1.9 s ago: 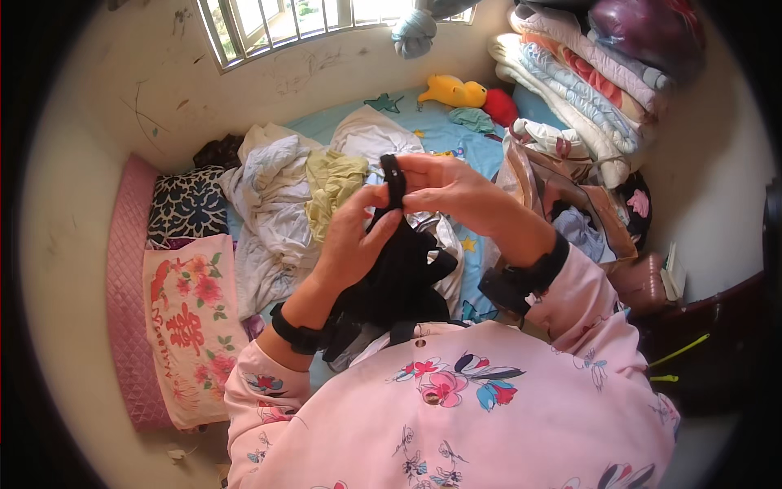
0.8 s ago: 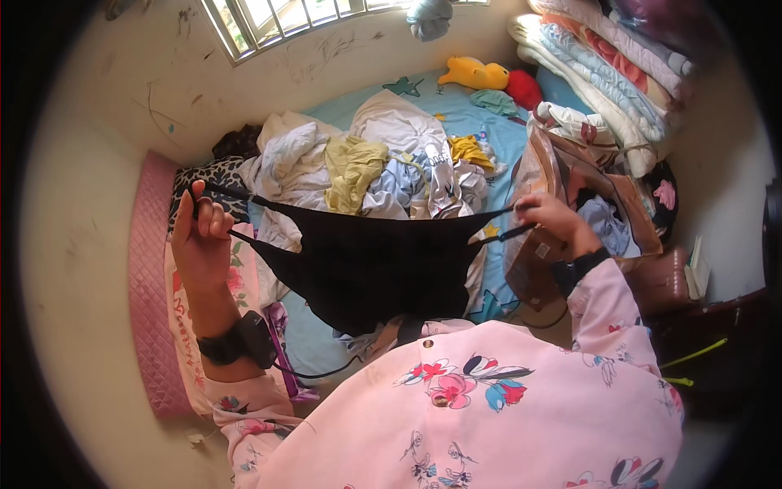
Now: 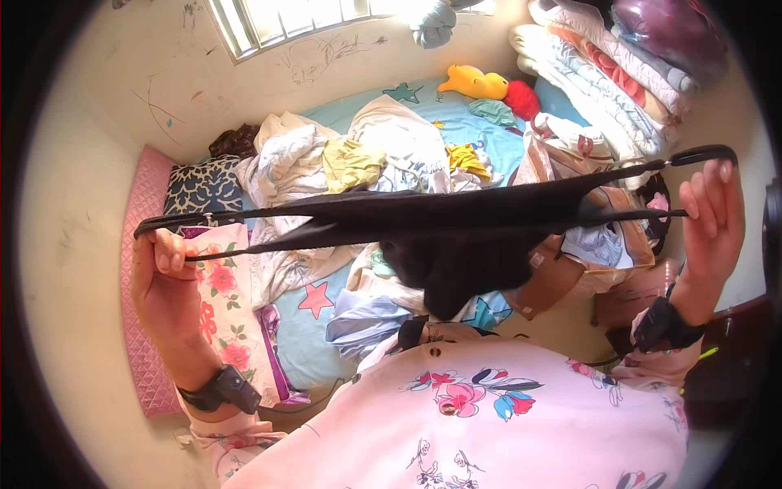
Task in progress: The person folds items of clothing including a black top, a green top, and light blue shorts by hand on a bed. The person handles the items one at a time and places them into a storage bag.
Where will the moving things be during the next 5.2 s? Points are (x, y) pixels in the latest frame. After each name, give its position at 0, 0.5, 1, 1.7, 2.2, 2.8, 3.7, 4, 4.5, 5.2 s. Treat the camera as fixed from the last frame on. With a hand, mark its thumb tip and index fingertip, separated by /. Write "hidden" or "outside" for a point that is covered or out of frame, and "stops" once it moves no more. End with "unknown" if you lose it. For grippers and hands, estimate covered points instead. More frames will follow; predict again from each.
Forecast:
black strappy top: (452, 238) (384, 258) (388, 189) (403, 274) (406, 281) (403, 276) (385, 274) (386, 276) (386, 270) (389, 280)
left hand: (132, 239)/(145, 235) (228, 125)/(231, 127) (280, 299)/(284, 300) (351, 400)/(349, 403) (326, 325)/(324, 324) (326, 256)/(322, 261) (339, 293)/(332, 298) (330, 294)/(322, 295) (389, 255)/(386, 266) (371, 298)/(366, 298)
right hand: (726, 172)/(716, 170) (496, 86)/(491, 92) (533, 228)/(533, 239) (494, 357)/(500, 355) (477, 271)/(479, 269) (477, 207)/(482, 214) (394, 215)/(400, 205) (403, 252)/(407, 238) (452, 311)/(452, 296) (450, 349)/(443, 344)

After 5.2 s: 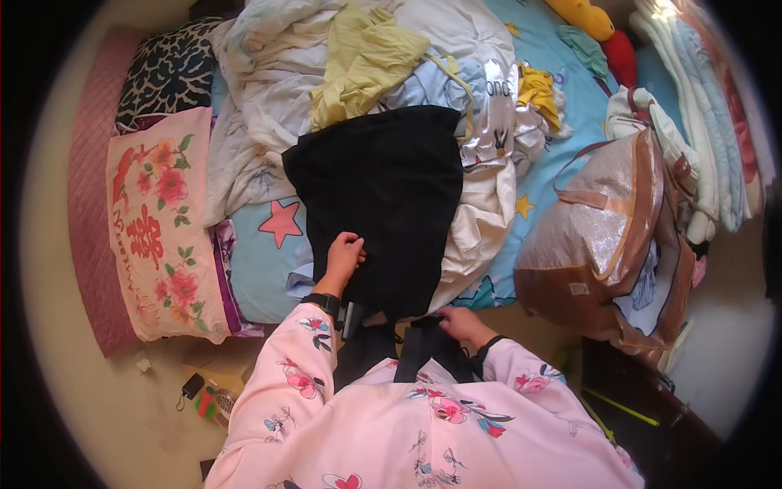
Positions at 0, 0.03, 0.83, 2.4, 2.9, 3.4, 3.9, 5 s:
black strappy top: (385, 208) (385, 208) (385, 205) (406, 200) (403, 201) (404, 199) (403, 188) (405, 248)
left hand: (355, 240)/(349, 234) (349, 237)/(344, 231) (309, 173)/(309, 176) (412, 331)/(413, 329) (389, 353)/(393, 348) (387, 290)/(407, 272) (401, 275)/(392, 258) (387, 316)/(391, 282)
right hand: (433, 328)/(427, 316) (437, 320)/(432, 307) (350, 318)/(343, 308) (433, 303)/(433, 280) (410, 338)/(407, 327) (410, 308)/(398, 306) (411, 281)/(413, 246) (427, 336)/(411, 319)

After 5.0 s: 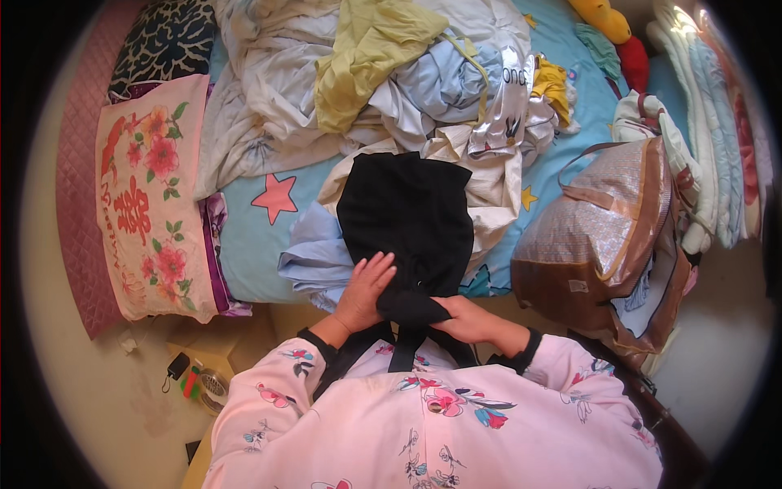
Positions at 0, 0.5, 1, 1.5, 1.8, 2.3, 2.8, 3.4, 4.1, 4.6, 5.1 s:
black strappy top: (407, 232) (447, 219) (406, 250) (378, 221) (389, 218) (388, 213) (462, 312) (663, 395) (665, 300) (659, 308) (640, 276)
brown storage bag: (601, 242) (601, 242) (601, 242) (601, 242) (601, 242) (601, 242) (601, 242) (601, 242) (601, 242) (612, 260) (625, 263)
left hand: (385, 301)/(393, 267) (393, 192)/(403, 173) (389, 294)/(399, 275) (371, 242)/(368, 251) (371, 246)/(372, 253) (360, 226)/(371, 229) (285, 260)/(286, 244) (352, 238)/(359, 227) (605, 265)/(618, 247) (606, 216)/(620, 194) (608, 235)/(621, 225)
right hand: (426, 325)/(411, 307) (510, 268)/(490, 241) (452, 327)/(428, 303) (390, 197)/(382, 164) (399, 282)/(375, 236) (401, 240)/(380, 217) (475, 284)/(464, 250) (632, 376)/(638, 351) (646, 284)/(649, 263) (645, 296)/(645, 285) (592, 234)/(596, 217)

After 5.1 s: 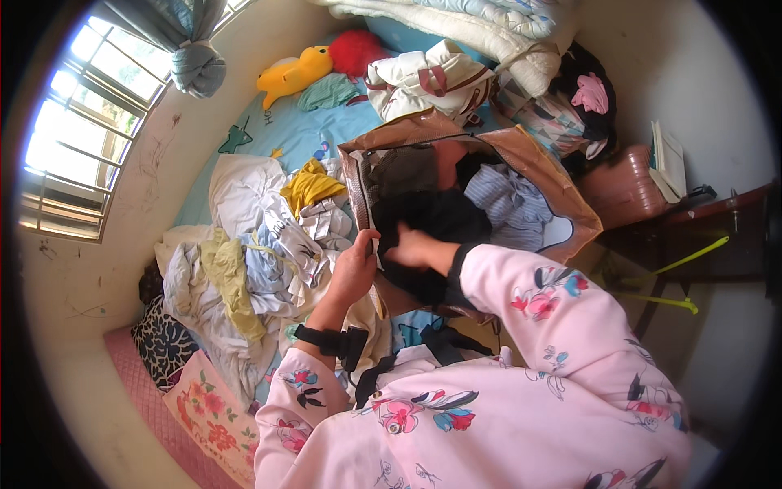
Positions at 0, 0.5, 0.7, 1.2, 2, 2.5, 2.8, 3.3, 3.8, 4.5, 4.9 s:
black strappy top: (434, 232) (424, 233) (416, 235) (414, 231) (427, 249) stops
mint green long-sleeved top: (306, 326) (306, 326) (306, 326) (306, 326) (306, 326) (306, 326) (306, 326) (306, 326) (317, 322) (269, 382) (191, 385)
left hand: (365, 255)/(368, 233) (368, 255)/(370, 234) (378, 262)/(380, 240) (366, 263)/(364, 237) (286, 322)/(281, 308) (301, 424)/(298, 419) (317, 421)/(315, 415) (305, 380)/(304, 372) (311, 331)/(306, 328) (252, 386)/(260, 381) (190, 401)/(182, 385)
right hand: (386, 248)/(394, 223) (430, 277)/(385, 248) (404, 287)/(374, 260) (399, 283)/(372, 254) (429, 252)/(413, 235) (356, 358)/(346, 350) (368, 375)/(363, 368) (392, 389)/(389, 381) (416, 399)/(414, 393) (298, 366)/(286, 358) (166, 333)/(167, 341)

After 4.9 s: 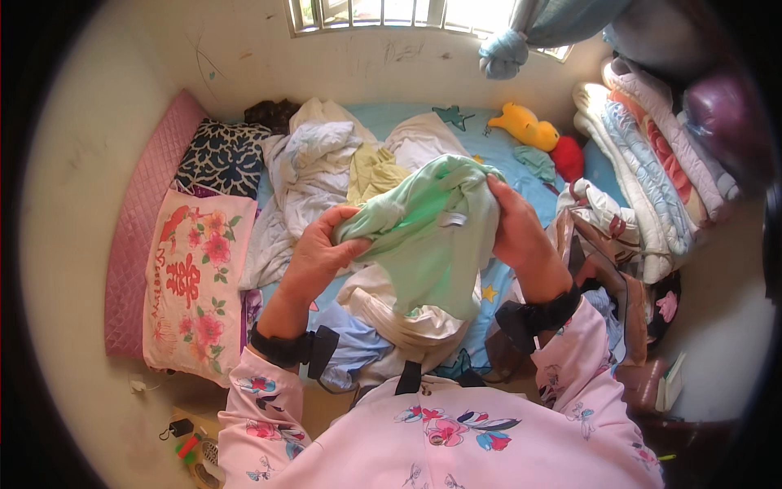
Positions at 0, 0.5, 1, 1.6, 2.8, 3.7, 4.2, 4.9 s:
mint green long-sleeved top: (430, 232) (413, 239) (446, 215) (533, 153) (383, 194) (419, 161) (340, 210) (393, 231)
left hand: (361, 239)/(357, 218) (346, 204)/(342, 184) (395, 211)/(396, 195) (243, 124)/(243, 134) outside/(237, 0) (201, 16)/(216, 20) (143, 95)/(162, 96) (211, 271)/(207, 248)
right hand: (483, 181)/(453, 181) (538, 169)/(511, 166) (505, 124)/(477, 131) (606, 76)/(591, 77) (518, 172)/(519, 155) (590, 89)/(581, 87) (511, 185)/(507, 180) (526, 98)/(527, 78)

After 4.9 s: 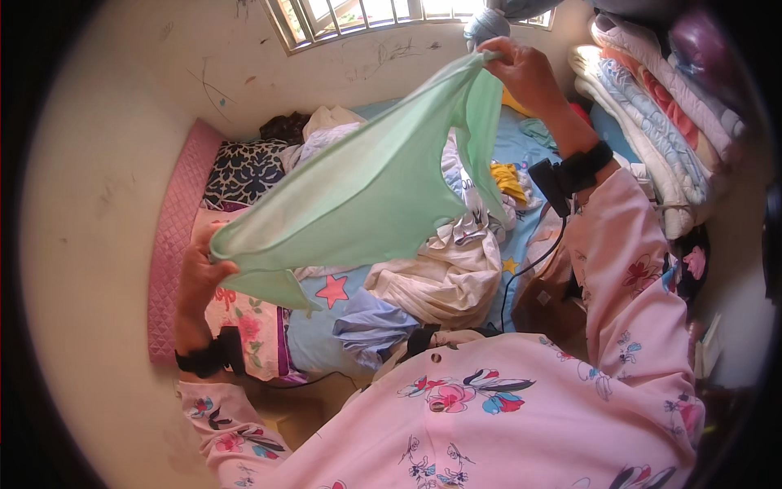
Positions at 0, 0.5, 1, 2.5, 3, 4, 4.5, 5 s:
mint green long-sleeved top: (373, 202) (415, 301) (415, 316) (404, 263) (420, 270) (422, 267) (422, 272) (421, 276)
left hand: (231, 252)/(228, 237) (338, 372)/(343, 367) (342, 383)/(346, 381) (295, 235)/(303, 227) (372, 306)/(368, 301) (369, 290)/(374, 289) (419, 338)/(419, 324) (439, 330)/(444, 315)
right hand: (477, 66)/(476, 47) (516, 310)/(514, 305) (507, 319)/(507, 314) (502, 177)/(492, 167) (473, 287)/(471, 286) (460, 309)/(459, 313) (455, 285)/(455, 288) (463, 330)/(468, 327)

